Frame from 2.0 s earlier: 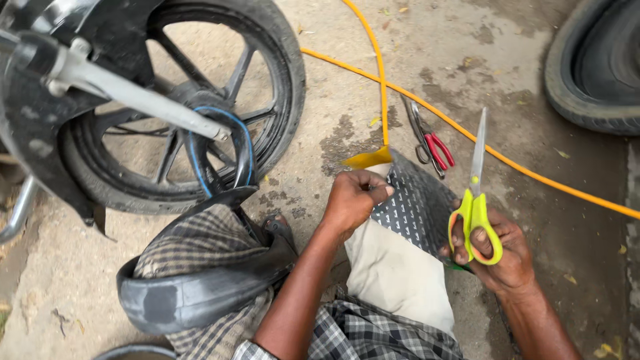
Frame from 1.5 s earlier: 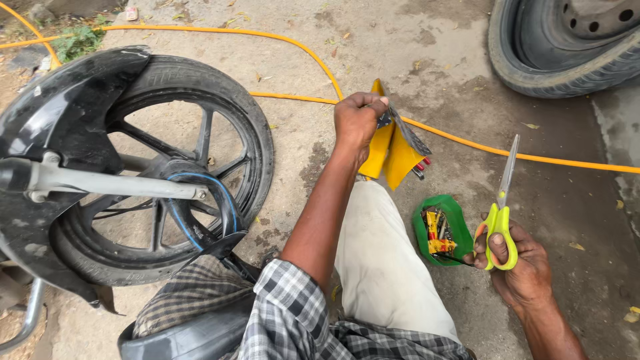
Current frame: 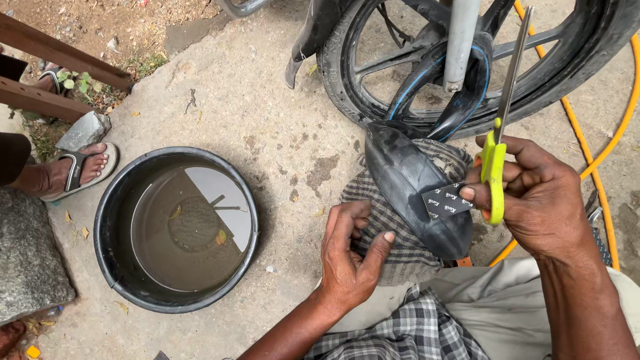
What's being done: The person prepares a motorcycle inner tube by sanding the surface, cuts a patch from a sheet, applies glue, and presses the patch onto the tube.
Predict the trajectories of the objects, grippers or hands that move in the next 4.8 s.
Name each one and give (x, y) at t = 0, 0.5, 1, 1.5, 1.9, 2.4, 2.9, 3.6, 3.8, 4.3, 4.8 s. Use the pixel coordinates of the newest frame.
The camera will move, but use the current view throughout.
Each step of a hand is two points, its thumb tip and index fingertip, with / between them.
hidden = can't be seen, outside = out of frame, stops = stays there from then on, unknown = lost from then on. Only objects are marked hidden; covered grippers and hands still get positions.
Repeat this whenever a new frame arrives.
yellow-green handled scissors: (497, 135) (463, 133) (455, 132) (488, 152) (476, 168) (497, 271) (486, 276) (479, 271) (472, 280) (459, 284) (466, 276)
small black rubber patch: (446, 201) (431, 195) (428, 191) (422, 190) (426, 191) (426, 187) (422, 187) (419, 194) (411, 210) (417, 213) (435, 214)
left hand: (391, 237)/(370, 204) (420, 255)/(410, 211) (424, 248)/(415, 206) (422, 247)/(408, 202) (416, 258)/(406, 207) (420, 250)/(407, 203) (418, 246)/(406, 206) (420, 246)/(405, 206) (402, 225)/(385, 187) (433, 221)/(435, 198) (446, 218)/(446, 192)
right hand: (468, 194)/(480, 145) (455, 186)/(461, 141) (446, 183)/(453, 137) (466, 193)/(484, 151) (470, 216)/(487, 169) (495, 320)/(495, 265) (496, 321)/(491, 273) (487, 312)/(487, 261) (482, 314)/(478, 270) (463, 334)/(470, 285) (468, 315)/(471, 267)

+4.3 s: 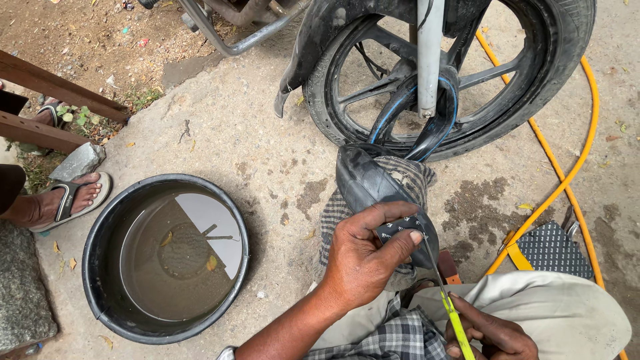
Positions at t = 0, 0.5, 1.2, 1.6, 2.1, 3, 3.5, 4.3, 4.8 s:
yellow-green handled scissors: (446, 300) (452, 293) (451, 277) (452, 279) (464, 280) (489, 300) (492, 295) (471, 292) (471, 286)
small black rubber patch: (400, 229) (417, 230) (423, 229) (424, 229) (440, 240) (446, 247) (452, 255) (455, 247) (453, 246)
left hand: (415, 237)/(416, 215) (427, 234)/(427, 209) (436, 233)/(426, 195) (440, 234)/(430, 195) (455, 245)/(450, 206) (460, 255)/(459, 237) (468, 265)/(463, 242) (454, 241)/(449, 234) (450, 240)/(444, 235)
right hand: (451, 351)/(457, 301) (455, 331)/(457, 283) (446, 324)/(456, 269) (441, 321)/(454, 267) (454, 322)/(471, 273) (479, 348)/(496, 287) (483, 346)/(499, 278) (451, 334)/(479, 280) (462, 322)/(480, 274)

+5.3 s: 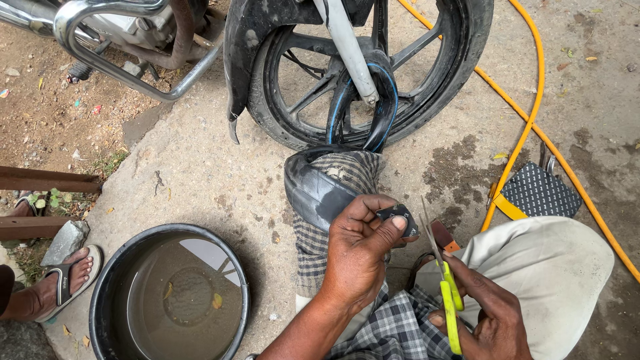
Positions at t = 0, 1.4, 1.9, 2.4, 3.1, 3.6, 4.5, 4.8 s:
yellow-green handled scissors: (445, 273) (437, 266) (435, 256) (465, 248) (453, 228) (456, 238) (437, 238) (426, 238)
small black rubber patch: (399, 219) (400, 216) (404, 217) (401, 217) (288, 280) (297, 263) (404, 251) (385, 202)
left hand: (402, 220)/(399, 206) (403, 217)/(394, 203) (402, 218)/(395, 205) (398, 217)/(391, 204) (287, 272)/(284, 261) (290, 262)/(287, 251) (355, 257)/(346, 252) (340, 251)/(302, 217)
right hand: (432, 313)/(451, 256) (420, 307)/(441, 247) (417, 300)/(442, 240) (443, 280)/(463, 237) (439, 221)/(458, 234) (452, 242)/(456, 242) (412, 243)/(414, 222) (405, 196)/(407, 185)

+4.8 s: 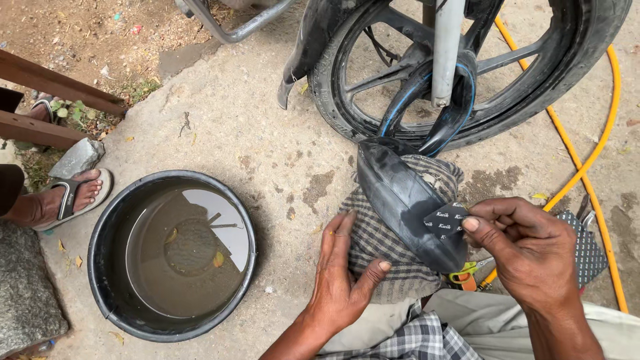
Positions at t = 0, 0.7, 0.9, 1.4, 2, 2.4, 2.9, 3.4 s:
small black rubber patch: (447, 222) (427, 208) (425, 207) (427, 208) (419, 207) (418, 208) (419, 207) (417, 202)
left hand: (386, 260)/(351, 212) (427, 274)/(415, 224) (427, 271)/(415, 221) (422, 268)/(410, 220) (420, 270)/(411, 222) (419, 267)/(411, 223) (418, 263)/(412, 219) (422, 262)/(409, 213)
right hand: (474, 222)/(478, 211) (452, 216)/(458, 204) (448, 215)/(454, 204) (445, 229)/(451, 208) (434, 231)/(444, 206) (435, 228)/(441, 202) (437, 226)/(439, 202) (432, 224)/(433, 198)

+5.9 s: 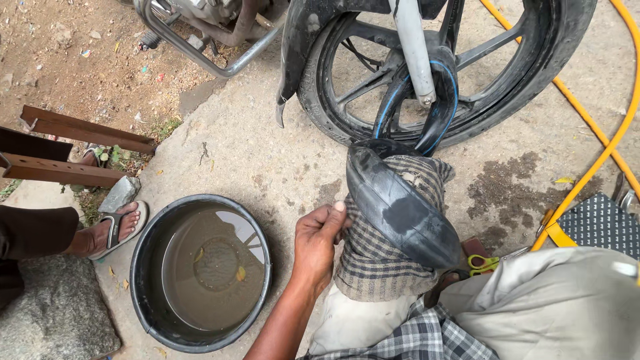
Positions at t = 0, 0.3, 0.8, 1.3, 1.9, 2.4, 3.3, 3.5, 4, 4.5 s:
yellow and red glue tube: hidden (468, 260) (456, 270) (461, 253) (464, 244) (452, 230) (444, 246) (445, 249) (452, 245) (457, 213)
small white glue cap: hidden (408, 268) (397, 269) (404, 263) (403, 249) (392, 242) (393, 261) (388, 261) (396, 259) (398, 227)
left hand: (343, 208)/(351, 221) (404, 293)/(396, 267) (413, 277)/(405, 262) (402, 260)/(400, 256) (396, 262)/(391, 240) (396, 271)/(390, 237) (338, 262)/(341, 236) (374, 280)/(365, 251) (392, 282)/(376, 248) (392, 240)/(382, 214)
right hand: (634, 289)/(628, 264) (483, 276)/(478, 248) (449, 277)/(458, 241) (454, 265)/(452, 256) (442, 253)/(442, 239) (447, 245)/(441, 233) (438, 257)/(434, 242) (433, 258)/(429, 245) (438, 256)/(437, 243) (438, 222)/(438, 212)

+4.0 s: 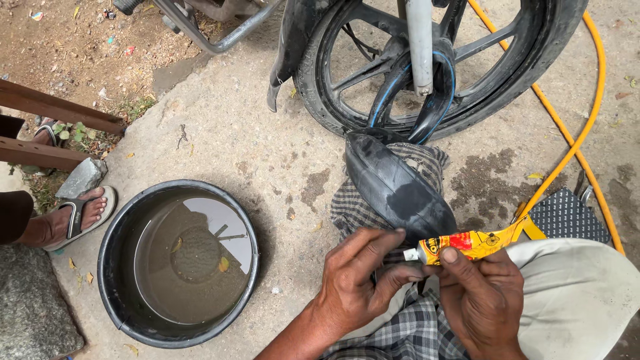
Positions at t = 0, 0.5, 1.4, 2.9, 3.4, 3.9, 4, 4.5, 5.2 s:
yellow and red glue tube: (468, 243) (478, 211) (484, 194) (459, 166) (464, 170) (467, 174) (469, 176) (469, 185) (452, 190)
small white glue cap: (411, 255) (417, 223) (406, 197) hidden hidden hidden hidden hidden hidden
left hand: (415, 275)/(401, 240) (417, 233)/(408, 208) (402, 202)/(400, 197) (418, 192)/(420, 183) (424, 193)/(426, 182) (425, 194)/(427, 185) (427, 197)/(427, 187) (425, 196)/(428, 181) (343, 223)/(345, 220)
right hand: (453, 253)/(453, 240) (458, 219)/(458, 210) (459, 201)/(466, 190) (440, 198)/(444, 177) (445, 190)/(453, 186) (442, 192)/(455, 198) (443, 194)/(451, 193) (444, 201)/(453, 190) (426, 198)/(431, 196)

